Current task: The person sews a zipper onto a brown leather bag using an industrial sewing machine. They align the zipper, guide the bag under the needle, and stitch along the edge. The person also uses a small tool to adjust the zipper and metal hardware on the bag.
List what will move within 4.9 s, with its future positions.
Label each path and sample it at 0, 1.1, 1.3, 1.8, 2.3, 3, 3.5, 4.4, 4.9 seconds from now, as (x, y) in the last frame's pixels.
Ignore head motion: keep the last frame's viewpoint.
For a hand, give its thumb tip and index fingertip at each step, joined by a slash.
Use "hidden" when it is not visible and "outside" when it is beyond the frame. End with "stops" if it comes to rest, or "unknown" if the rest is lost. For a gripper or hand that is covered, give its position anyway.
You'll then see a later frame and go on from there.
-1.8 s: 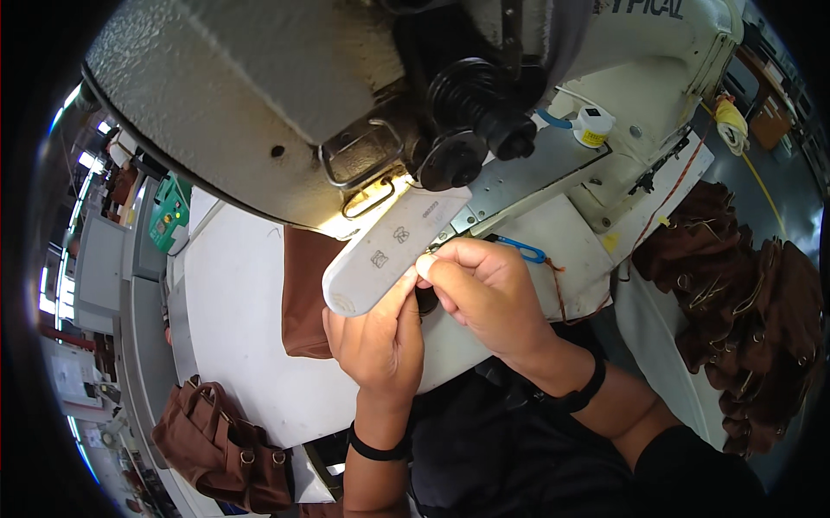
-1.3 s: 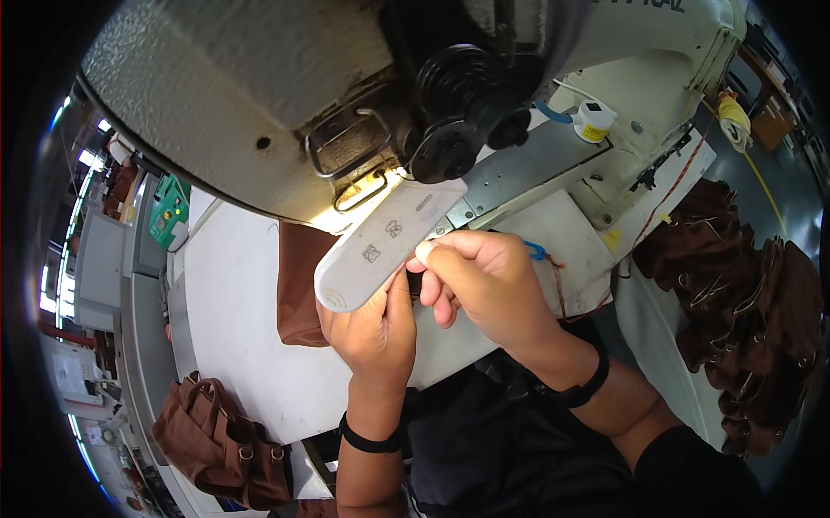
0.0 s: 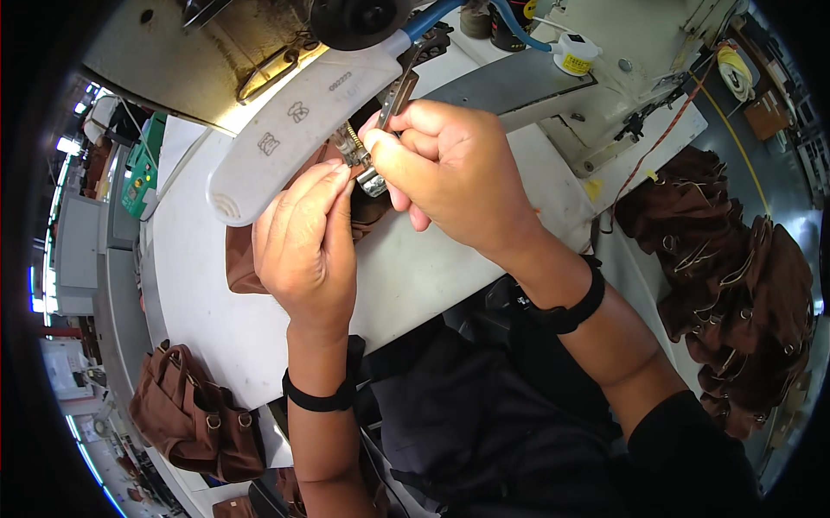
brown leather bag with zipper: (292, 227) (281, 219) (280, 220) (302, 225) (322, 313) (387, 317) (381, 326) (395, 320) (403, 320)
left hand: (346, 186)/(345, 172) (333, 180)/(339, 161) (331, 180)/(335, 162) (313, 133)/(329, 120) (311, 176)/(283, 172) (330, 159)/(350, 166) (339, 181)/(357, 173) (337, 172)/(367, 158) (336, 164)/(352, 163)
right hand: (372, 142)/(371, 154) (368, 134)/(369, 156) (365, 134)/(366, 152) (354, 245)/(356, 209) (369, 211)/(358, 219) (389, 199)/(394, 209) unknown

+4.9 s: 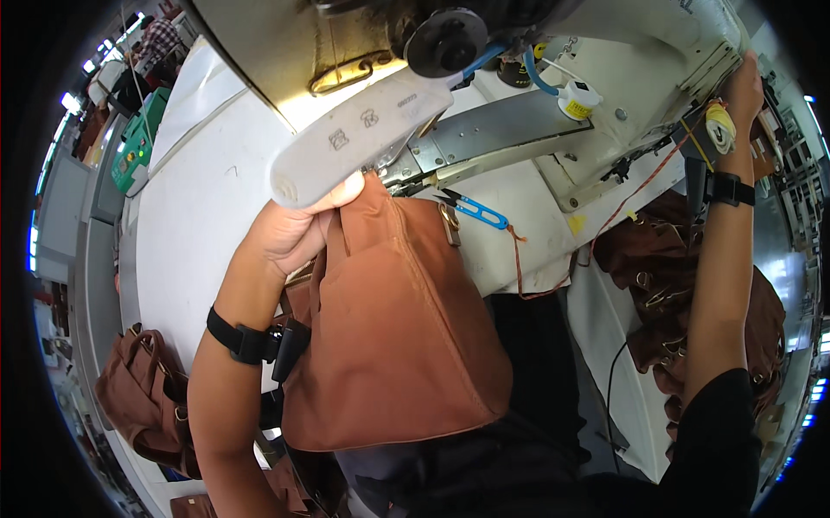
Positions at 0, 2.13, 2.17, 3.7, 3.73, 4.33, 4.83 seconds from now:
brown leather bag with zipper: (389, 330) (396, 323) (396, 328) (374, 315) (378, 314) (378, 309) (386, 298)
left hand: (342, 172)/(356, 174) (325, 185)/(326, 193) (321, 187)/(323, 195) (370, 214)/(367, 142) (376, 213)/(374, 142) (386, 220)/(385, 118) (389, 216)/(385, 149)
right hand: (749, 52)/(728, 49) (433, 223)/(413, 208) (416, 221)/(395, 211) (420, 188)/(426, 174) (420, 187)/(422, 170) (412, 174)/(413, 143) (410, 167)/(410, 146)

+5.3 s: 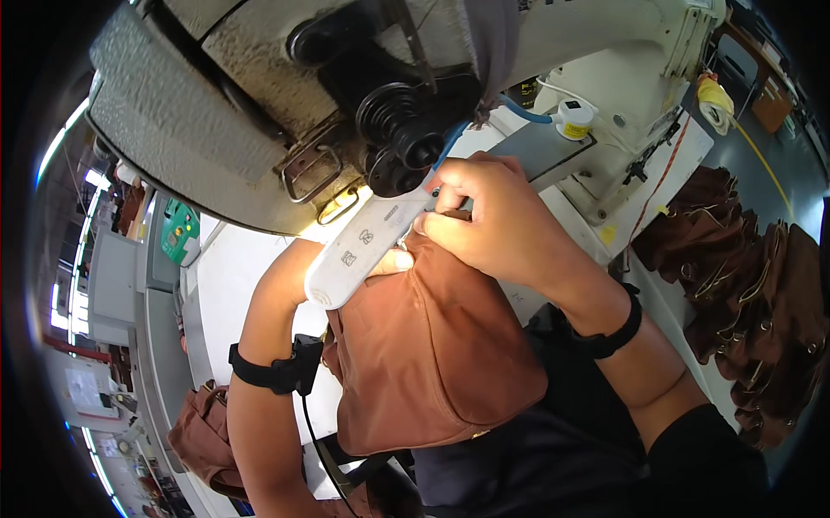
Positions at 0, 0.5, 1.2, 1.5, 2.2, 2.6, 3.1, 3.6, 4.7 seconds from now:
brown leather bag with zipper: (431, 347) (382, 350) (336, 294) (331, 299) (346, 305) (341, 313) (351, 292) stops
metal swing-arm edge guide: (411, 195) (411, 195) (411, 195) (427, 198) stops
left hand: (424, 270)/(392, 179) (389, 273)/(379, 235) (394, 315)/(377, 267) (396, 310)/(389, 267) (426, 316)/(403, 267) (432, 315)/(399, 273) (422, 282)/(397, 254) (404, 284)/(396, 283) (378, 251)/(380, 250)
right hand: (431, 224)/(427, 204) (434, 282)/(440, 248) (412, 270)/(428, 304) (409, 237)/(427, 285) (442, 281)/(416, 283) (443, 276)/(418, 285) (441, 272)/(423, 271) (434, 295)/(432, 304) (408, 263)/(413, 275)

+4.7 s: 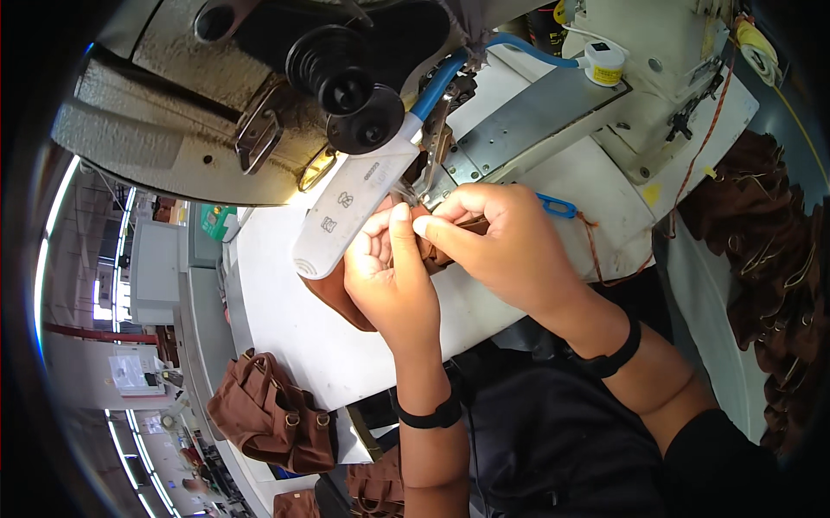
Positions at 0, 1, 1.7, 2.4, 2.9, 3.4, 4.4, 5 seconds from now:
brown leather bag with zipper: (370, 259) (366, 254) (345, 246) (336, 238) (349, 230) (338, 227) (334, 227) (331, 234)
left hand: (398, 213)/(402, 212) (427, 272)/(427, 237) (422, 272)/(416, 226) (414, 261)/(410, 220) (407, 264)/(415, 218) (418, 266)/(417, 222) (411, 264)/(411, 219) (477, 293)/(402, 230)
right hand: (429, 225)/(437, 237) (462, 246)/(443, 250) (451, 213)/(439, 231) (446, 196)/(494, 213) (460, 181)/(434, 178) (451, 187)/(465, 174) (448, 175)/(459, 171) (447, 178)/(456, 172)

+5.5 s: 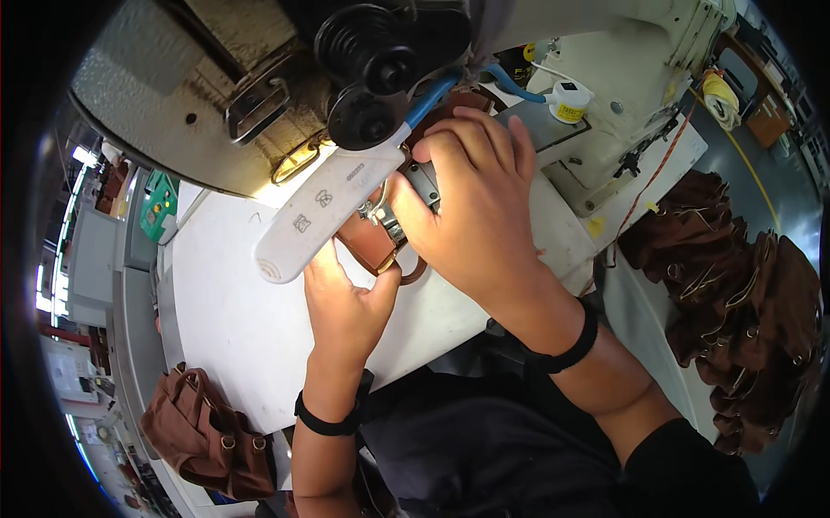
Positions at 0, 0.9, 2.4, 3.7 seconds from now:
brown leather bag with zipper: (370, 220) (365, 219) (350, 233) (356, 219)
left hand: (376, 259)/(342, 207) (371, 259)/(366, 235) (364, 255)/(365, 234) (356, 241)/(357, 222)
right hand: (404, 178)/(424, 152) (428, 213)/(438, 201) (402, 253)/(389, 268) (427, 306)/(430, 309)

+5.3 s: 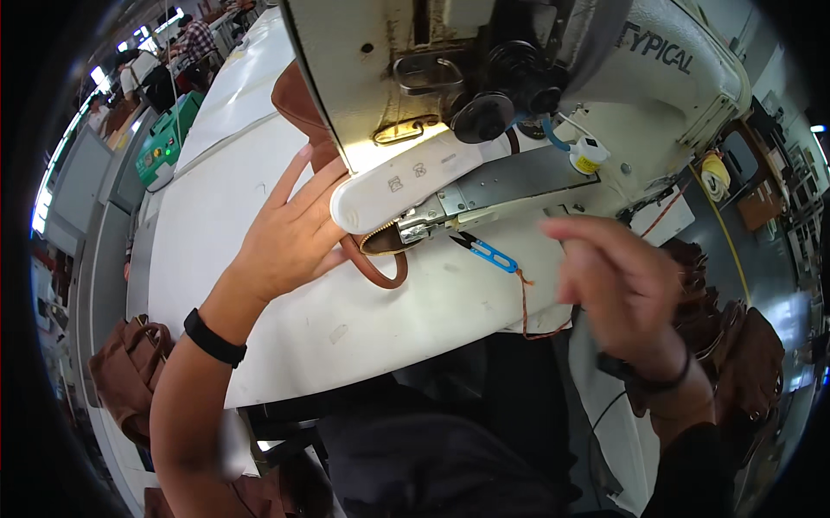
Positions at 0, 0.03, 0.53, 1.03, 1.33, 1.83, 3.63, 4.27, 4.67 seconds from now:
brown leather bag with zipper: (344, 175) (344, 171) (302, 166) (289, 231) (293, 216) (327, 224) stops
left hand: (346, 254)/(361, 201) (348, 246)/(363, 198) (339, 251)/(364, 223) (365, 282)/(377, 235) (378, 228)/(377, 226) (382, 212)/(401, 212) (392, 214)/(412, 206) (385, 217)/(389, 204) (379, 208)/(391, 219)
right hand: (574, 258)/(550, 225) (540, 247)/(517, 219) (426, 189)/(420, 212) (420, 193)/(421, 208) (422, 190)/(422, 207) (423, 192)/(424, 208) (751, 103)/(737, 99) (749, 94)/(732, 90) (748, 96)/(729, 92)

